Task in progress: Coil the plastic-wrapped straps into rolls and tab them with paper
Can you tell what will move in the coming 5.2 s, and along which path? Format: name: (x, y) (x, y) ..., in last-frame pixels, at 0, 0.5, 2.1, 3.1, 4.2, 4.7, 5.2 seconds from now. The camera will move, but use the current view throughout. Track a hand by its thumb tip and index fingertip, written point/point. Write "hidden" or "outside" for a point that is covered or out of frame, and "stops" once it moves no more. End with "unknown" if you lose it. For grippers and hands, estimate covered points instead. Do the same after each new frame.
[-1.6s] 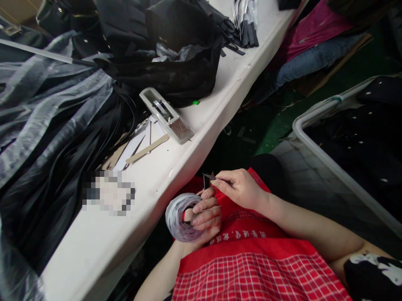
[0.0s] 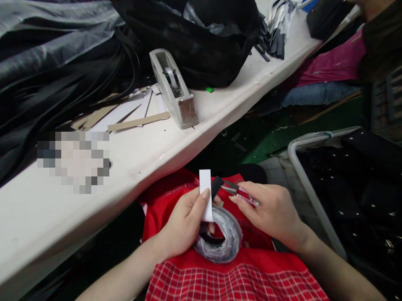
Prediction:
coiled plastic-wrapped black strap: (219, 236) (216, 236) (174, 192) (204, 212) (213, 215) (210, 204) (210, 213)
small thread snips: (239, 192) (229, 191) hidden hidden hidden hidden hidden
white paper strip: (205, 194) (204, 195) (156, 169) (198, 190) (208, 190) (211, 193) (206, 199)
left hand: (212, 193)/(220, 201) (211, 193)/(220, 202) (170, 167)/(177, 167) (197, 190)/(203, 199) (209, 190)/(206, 200) (212, 200)/(207, 188) (210, 212)/(207, 192)
right hand: (234, 198)/(235, 195) (226, 198)/(228, 194) (160, 101)/(162, 108) (200, 183)/(201, 189) (212, 185)/(206, 191) (213, 181)/(208, 191) (204, 205)/(207, 197)

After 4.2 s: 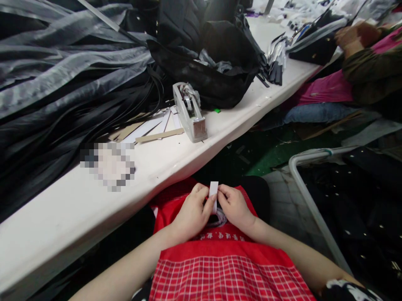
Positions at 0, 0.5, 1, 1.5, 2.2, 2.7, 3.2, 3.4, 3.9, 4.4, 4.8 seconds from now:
coiled plastic-wrapped black strap: (217, 217) (215, 207) (215, 215) (209, 210) (218, 216) (218, 219) (201, 184) (199, 179) (202, 175) (200, 174) (193, 162)
white paper strip: (214, 195) (216, 197) (211, 203) (211, 204) (216, 206) (216, 213) (202, 179) (201, 174) (201, 168) (200, 165) (193, 164)
left hand: (215, 194)/(212, 204) (217, 204)/(213, 194) (215, 214)/(213, 197) (212, 205)/(209, 212) (217, 215)/(219, 221) (215, 217)/(220, 221) (202, 176)/(210, 178) (203, 170)/(212, 171) (200, 165)/(209, 162) (200, 161)/(209, 164) (190, 157)/(199, 156)
right hand: (217, 191)/(212, 196) (218, 187)/(213, 196) (210, 207)/(212, 201) (209, 197)/(212, 195) (215, 207)/(214, 204) (216, 204)/(212, 207) (215, 189)/(200, 179) (212, 183)/(198, 173) (203, 175)/(196, 164) (206, 173)/(196, 165) (203, 162)/(194, 154)

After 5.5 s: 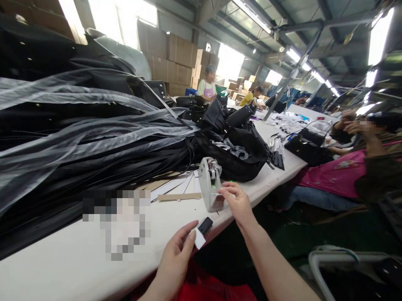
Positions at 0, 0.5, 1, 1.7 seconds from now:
coiled plastic-wrapped black strap: (203, 229) (214, 230) (214, 229) (221, 239)
white paper strip: (199, 239) (213, 236) (211, 237) (221, 257)
left hand: (197, 229)/(199, 222) (211, 231)/(210, 222) (208, 230)/(209, 222) (218, 253)/(222, 233)
right hand: (223, 191)/(220, 193) (225, 230)/(221, 241) (214, 245)/(213, 257) (210, 243)/(208, 246)

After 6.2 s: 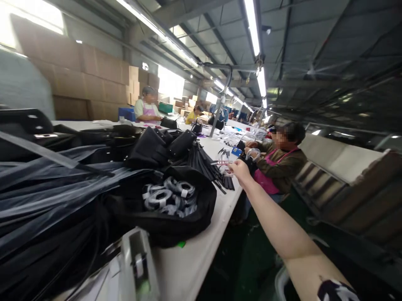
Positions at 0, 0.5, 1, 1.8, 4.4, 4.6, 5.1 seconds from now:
right hand: (227, 165)/(228, 167) (235, 165)/(237, 166) outside outside unknown

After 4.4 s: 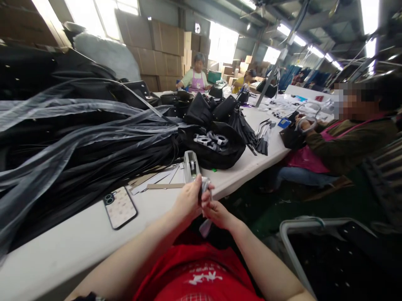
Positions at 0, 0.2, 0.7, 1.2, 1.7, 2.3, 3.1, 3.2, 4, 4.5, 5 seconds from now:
plastic-wrapped black strap: (205, 192) (198, 186) (209, 192) (210, 180) (209, 211) (205, 204) (201, 201) (203, 204) (203, 243) (193, 258) (169, 263)
left hand: (202, 175)/(211, 188) (199, 180)/(198, 180) (206, 176)/(210, 196) (214, 177)/(212, 176) (215, 214)/(204, 223) (201, 183)/(207, 199) (189, 187)/(197, 196) (192, 190)/(200, 197) (208, 226)/(210, 219) (192, 238)/(199, 241) (167, 247)/(175, 248)

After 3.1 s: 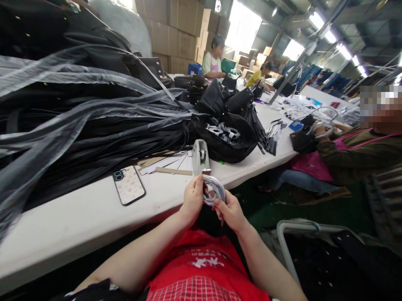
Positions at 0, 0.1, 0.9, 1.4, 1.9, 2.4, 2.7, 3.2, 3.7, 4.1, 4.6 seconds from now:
plastic-wrapped black strap: (212, 191) (214, 193) (209, 230) (198, 242) (174, 243) (174, 241) (175, 241) (185, 240) (188, 239) (193, 243) (194, 244)
paper strip, brown on one side and white on the other: (173, 171) (173, 171) (173, 171) (173, 171) (165, 171) (169, 173) (175, 200) (188, 215) (202, 230) (199, 226) (195, 227)
left hand: (202, 176)/(208, 185) (205, 179)/(211, 187) (216, 215)/(217, 209) (198, 224)/(205, 228) (173, 229)/(180, 231) (174, 226)/(181, 228) (173, 225)/(182, 227) (187, 222)/(192, 228) (190, 222)/(194, 230) (199, 230)/(196, 240) (196, 229)/(194, 238)
right hand: (215, 199)/(214, 200) (217, 201)/(215, 200) (210, 229)/(213, 226) (197, 242)/(199, 245) (174, 175)/(174, 171) (177, 177)/(176, 179) (184, 200)/(186, 206) (192, 237)/(197, 241) (197, 234)/(199, 233) (197, 222)/(199, 225) (200, 232)/(198, 234)

